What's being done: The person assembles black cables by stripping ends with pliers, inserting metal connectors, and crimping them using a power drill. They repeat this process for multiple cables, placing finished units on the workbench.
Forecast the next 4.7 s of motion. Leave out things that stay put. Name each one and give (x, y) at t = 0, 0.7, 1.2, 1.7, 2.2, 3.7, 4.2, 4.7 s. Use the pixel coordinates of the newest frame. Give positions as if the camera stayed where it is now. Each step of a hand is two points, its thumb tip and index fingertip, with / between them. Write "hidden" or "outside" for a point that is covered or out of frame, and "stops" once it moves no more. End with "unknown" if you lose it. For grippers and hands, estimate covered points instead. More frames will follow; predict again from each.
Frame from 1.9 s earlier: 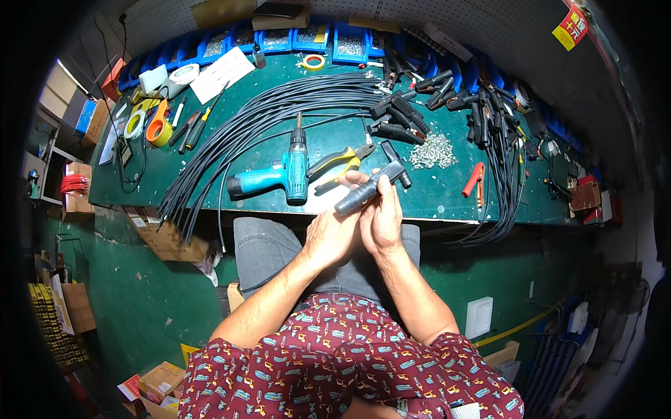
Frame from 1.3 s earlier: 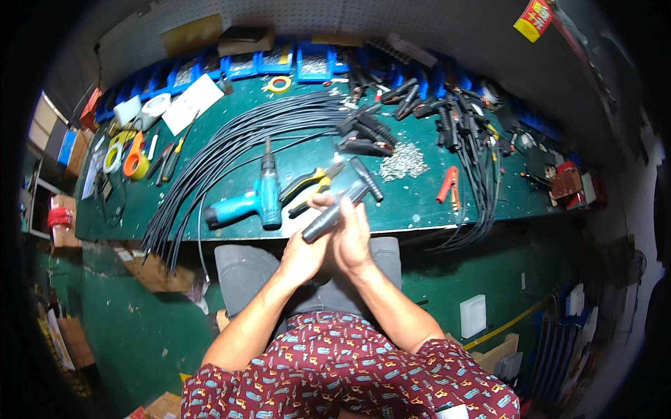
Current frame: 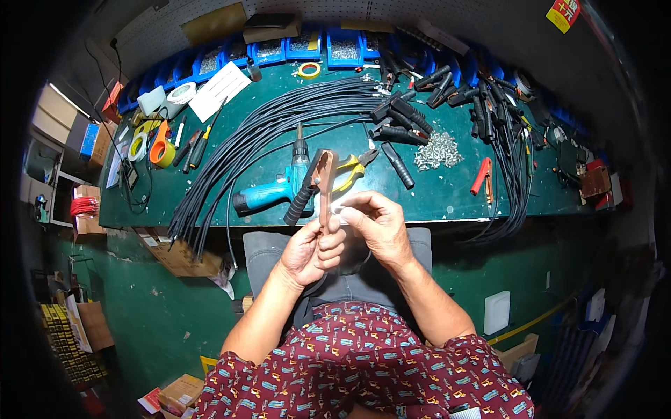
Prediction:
black-handled copper clamp: (318, 185) (350, 193) (362, 205) (357, 204) (371, 206) (368, 208) (402, 203) (449, 182)
black cable: (350, 271) hidden hidden hidden hidden hidden (287, 287) (344, 280)
left hand: (321, 216)/(331, 228) (348, 218)/(356, 225) (358, 226)/(358, 217) (354, 234)/(356, 213) (357, 231)/(360, 212) (359, 236)/(359, 229) (370, 226)/(366, 213) (299, 183)/(302, 154)
right hand: (346, 212)/(344, 205) (359, 214)/(353, 212) (367, 223)/(357, 220) (364, 229)/(364, 224) (371, 225)/(366, 216) (370, 212)/(359, 215) (383, 209)/(379, 203) (439, 201)/(427, 192)

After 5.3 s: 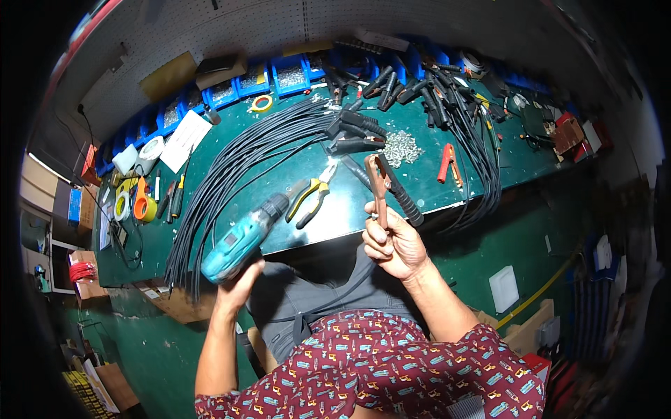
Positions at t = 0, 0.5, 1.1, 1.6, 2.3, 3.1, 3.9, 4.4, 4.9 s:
black-handled copper clamp: (386, 186) (371, 190) (362, 195) (363, 195) (356, 202) (350, 211) (329, 201) (326, 210) (327, 207)
black cable: (325, 304) (332, 305) (333, 304) (332, 310) (333, 310) (341, 311) (323, 295) (324, 287) (331, 303)
teal cordless drill: (241, 241) (268, 273) (269, 271) (265, 274) (263, 271) (259, 268) (253, 227) (259, 223) (259, 223)
left hand: (261, 264)/(253, 248) (276, 289)/(290, 282) (273, 289)/(287, 290) (281, 292)/(285, 288) (271, 287)/(288, 288) (265, 288)/(283, 287) (291, 234)/(273, 207) (323, 229)/(331, 230) (331, 232)/(331, 231)
right hand: (388, 209)/(367, 207) (374, 213)/(349, 212) (368, 220)/(343, 222) (370, 219)/(345, 221) (365, 225)/(341, 221) (359, 237)/(342, 224) (331, 223)/(332, 214) (331, 228)/(326, 220) (416, 150)/(416, 146)

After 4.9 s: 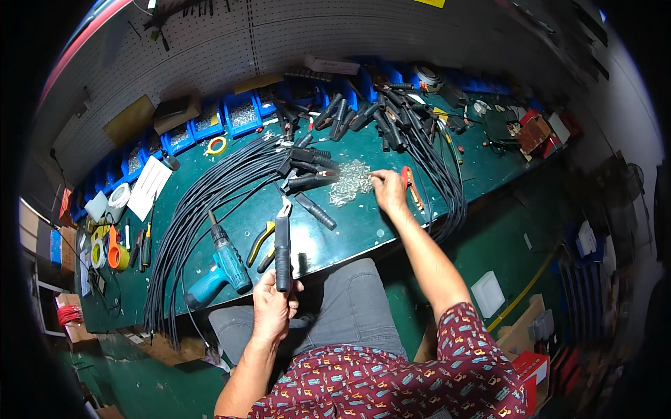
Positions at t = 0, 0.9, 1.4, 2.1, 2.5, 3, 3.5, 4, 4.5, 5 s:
black-handled copper clamp: (282, 251) (296, 252) (306, 257) (299, 247) (295, 246) (293, 232) (308, 230) (306, 234) (303, 238) (304, 244)
black cable: (298, 344) (265, 359) (248, 365) (246, 361) (243, 366) (263, 349) (282, 339) (284, 341) (285, 344) (284, 348)
teal cordless drill: (223, 267) (223, 267) (223, 267) (223, 267) (223, 267) (228, 262) (217, 315) (225, 314) stops
left hand: (289, 276)/(289, 274) (295, 279)/(293, 273) (301, 282)/(298, 275) (292, 273)/(284, 265) (296, 293)/(276, 261) (225, 284)/(214, 255) (232, 331)/(239, 319) (241, 329)/(252, 325) (242, 331)/(252, 331) (245, 333)/(256, 330)
right hand: (373, 178)/(373, 174) (349, 214)/(348, 210) (301, 279)/(300, 272) (295, 268)/(286, 269) (295, 261)/(286, 256) (300, 254)/(278, 252) (314, 251)/(291, 247) (314, 256)/(290, 253) (310, 260)/(287, 259) (310, 263)/(287, 265)

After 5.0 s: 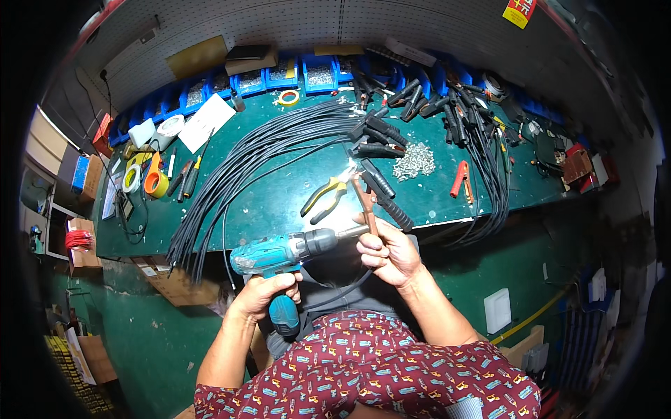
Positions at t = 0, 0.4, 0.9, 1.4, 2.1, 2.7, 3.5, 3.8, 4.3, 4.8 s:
black-handled copper clamp: (375, 200) (384, 219) (376, 207) (415, 193) (397, 203) (399, 204) (408, 202) (406, 206) (400, 219) (384, 227)
black cable: (327, 300) (329, 286) (327, 289) (327, 280) (351, 269) (330, 267) (344, 273) (349, 278) (348, 296) (349, 287)
teal cordless drill: (276, 257) (280, 261) (279, 259) (258, 229) (295, 212) stops
yellow and black pliers: (331, 190) (331, 190) (331, 190) (331, 190) (331, 190) (339, 185) (329, 238) (340, 257) (340, 269) (337, 271)
left hand: (289, 276)/(298, 277) (288, 283)/(296, 286) (285, 283)/(296, 287) (270, 245)/(271, 236) (374, 234)/(376, 219) (349, 215)/(341, 194) (334, 274)/(339, 253) (332, 291)/(349, 266) (321, 300)/(346, 286) (313, 297)/(332, 286)
right hand: (377, 220)/(354, 217) (375, 226)/(354, 221) (372, 230)/(354, 220) (408, 199)/(396, 195) (389, 209)/(385, 211) (417, 181)/(406, 184) (410, 167)/(400, 174) (406, 168)/(395, 178) (395, 179)/(388, 193) (381, 188)/(377, 202)

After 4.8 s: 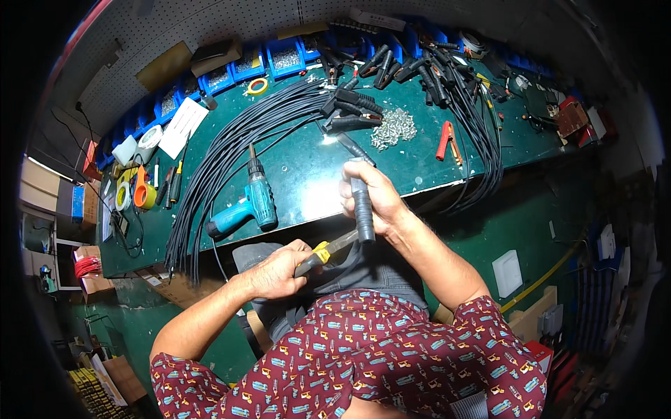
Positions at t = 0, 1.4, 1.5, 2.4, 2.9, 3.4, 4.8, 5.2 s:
black-handled copper clamp: (361, 201) (359, 179) (359, 179) (374, 183) (377, 186) (361, 192) (363, 186) (358, 187)
black cable: (331, 268) (325, 266) (325, 266) (313, 260) (312, 264) (310, 261) (328, 265) (326, 266)
yellow and black pliers: (323, 252) (318, 236) (318, 236) (270, 202) (268, 191) (284, 175) (312, 240) (313, 250)
left hand: (302, 281)/(320, 269) (297, 275)/(310, 239) (297, 276)/(310, 239) (286, 252)/(289, 215) (277, 243)/(287, 204) (303, 218)/(312, 185) (300, 276)/(307, 245) (303, 283)/(317, 255)
right hand: (351, 161)/(349, 176) (373, 141)/(367, 152) (373, 141)/(368, 152) (392, 150)/(385, 159) (394, 152)/(387, 164) (380, 158)/(372, 169) (387, 154)/(376, 167) (376, 153)/(366, 162)

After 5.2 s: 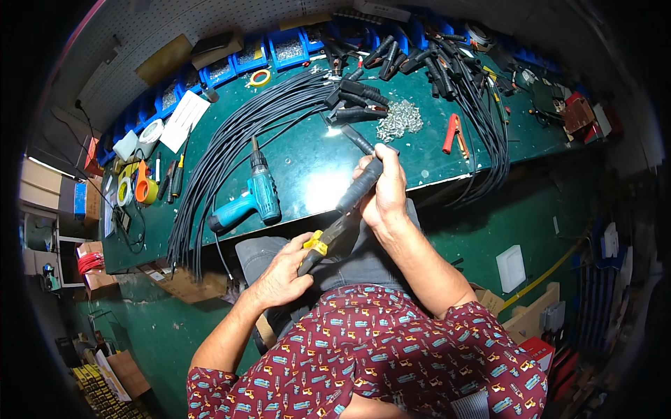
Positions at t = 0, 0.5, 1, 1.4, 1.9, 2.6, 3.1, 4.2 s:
black-handled copper clamp: (364, 180) (361, 185) (357, 183) (353, 185) (355, 190) (398, 178) (404, 177) (447, 145)
black cable: (330, 261) (329, 260) (328, 261) (327, 261) (330, 262) (308, 265) (308, 265) (281, 254)
yellow and black pliers: (318, 244) (314, 241) (313, 244) (311, 237) (318, 250) (315, 185) stops
left hand: (307, 278)/(321, 249) (308, 276)/(312, 245) (306, 280)/(317, 247) (304, 276)/(306, 240) (310, 283)/(324, 256) (255, 218)/(257, 207) (263, 291)/(254, 271) (218, 286)/(218, 288)
right hand: (382, 145)/(373, 155) (383, 149)/(370, 162) (371, 148)/(366, 156) (373, 150)/(367, 156) (369, 153)/(362, 165) (402, 136)/(395, 147) (403, 137)/(401, 149) (446, 105)/(440, 120)

